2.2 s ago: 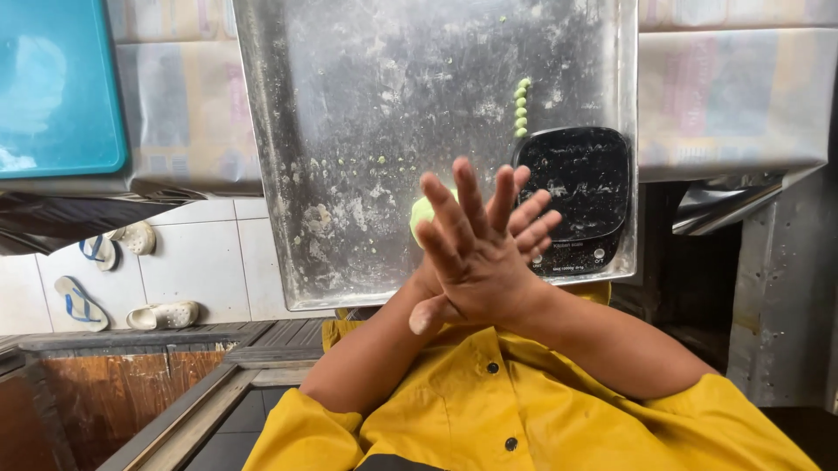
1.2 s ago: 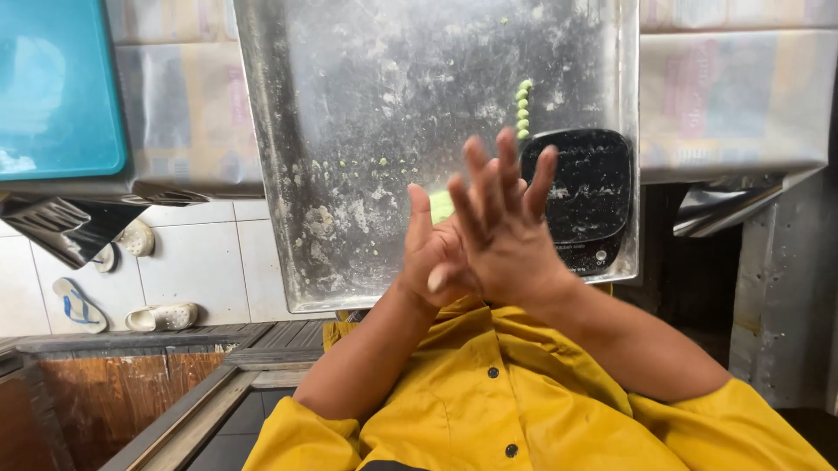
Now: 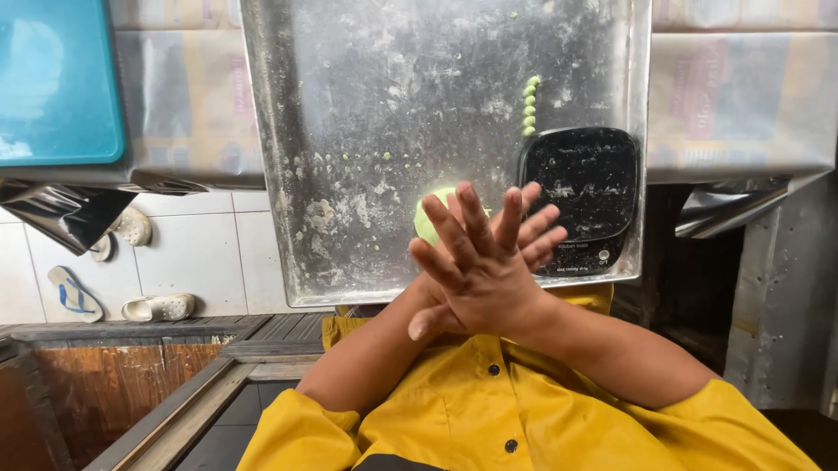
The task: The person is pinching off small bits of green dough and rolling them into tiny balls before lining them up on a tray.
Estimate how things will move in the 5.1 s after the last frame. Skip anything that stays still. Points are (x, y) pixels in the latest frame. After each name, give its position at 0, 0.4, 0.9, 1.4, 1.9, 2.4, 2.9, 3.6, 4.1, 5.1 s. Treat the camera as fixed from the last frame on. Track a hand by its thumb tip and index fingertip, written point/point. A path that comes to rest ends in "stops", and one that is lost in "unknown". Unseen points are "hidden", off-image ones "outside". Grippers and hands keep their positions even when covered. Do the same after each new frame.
tiny green dough ball: hidden (487, 256) (478, 260) (485, 257) (545, 75) (538, 73) (540, 73) (538, 73) (541, 71) (545, 68)
left hand: (422, 231)/(507, 203) (463, 187)/(564, 181) (427, 185)/(529, 179) (431, 185)/(525, 180) (466, 236)/(541, 254) (478, 243)/(545, 261) (481, 244)/(546, 262) (482, 244)/(544, 260) (482, 245)/(543, 260) (487, 220)/(480, 208)
right hand: (436, 280)/(454, 185) (526, 268)/(542, 143) (483, 272)/(483, 248) (485, 255)/(492, 247) (553, 81)/(549, 74) (552, 76)/(541, 75) (550, 78)/(543, 73) (548, 78)/(542, 72) (553, 72)/(543, 69) (496, 218)/(497, 210)

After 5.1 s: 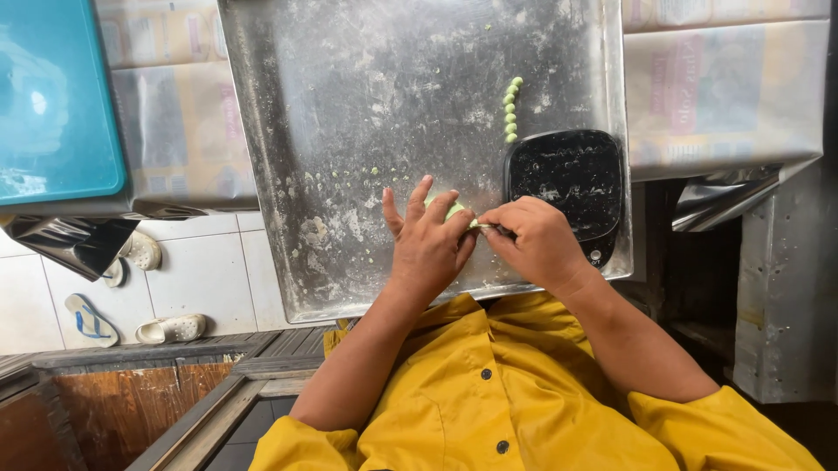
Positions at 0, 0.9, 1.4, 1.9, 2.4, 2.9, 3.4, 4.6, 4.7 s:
small bit of green dough: hidden hidden (547, 197) (488, 225) (495, 229) (492, 251) (479, 249) (457, 230) (455, 229)
left hand: (475, 230)/(467, 219) (471, 231)/(465, 214) (475, 237)/(464, 204) (467, 242)/(458, 206) (469, 236)/(466, 210) (492, 258)/(496, 237) (474, 244)/(484, 249) (457, 232)/(461, 223) (454, 232)/(464, 227)
right hand: (483, 228)/(483, 220) (478, 227)/(481, 219) (548, 204)/(555, 193) (490, 235)/(489, 212) (490, 235)/(493, 224) (485, 248)/(496, 246) (485, 265)/(490, 245) (486, 245)/(490, 238) (477, 251)/(479, 235)

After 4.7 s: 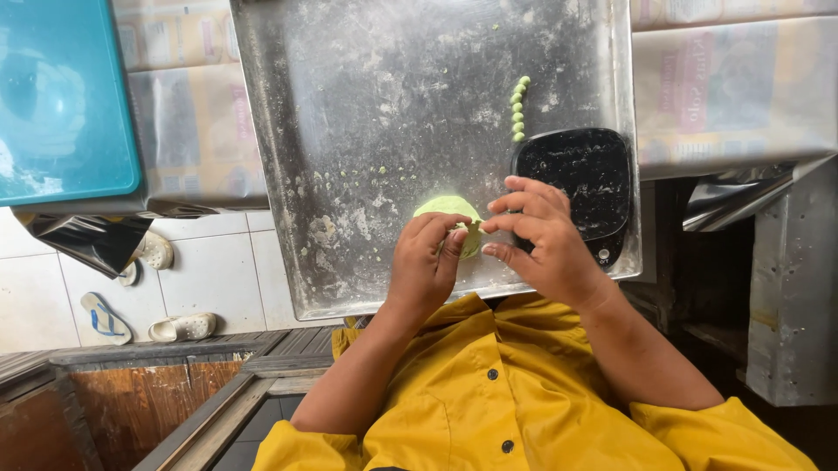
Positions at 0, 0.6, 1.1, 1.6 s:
small bit of green dough: (461, 226) (488, 239) (483, 253) (498, 233)
left hand: (459, 229)/(469, 224) (465, 238)/(482, 220) (476, 249)/(471, 232) (443, 236)/(436, 234)
right hand: (483, 249)/(484, 233) (487, 241)/(488, 233) (476, 257)/(481, 247) (495, 241)/(502, 231)

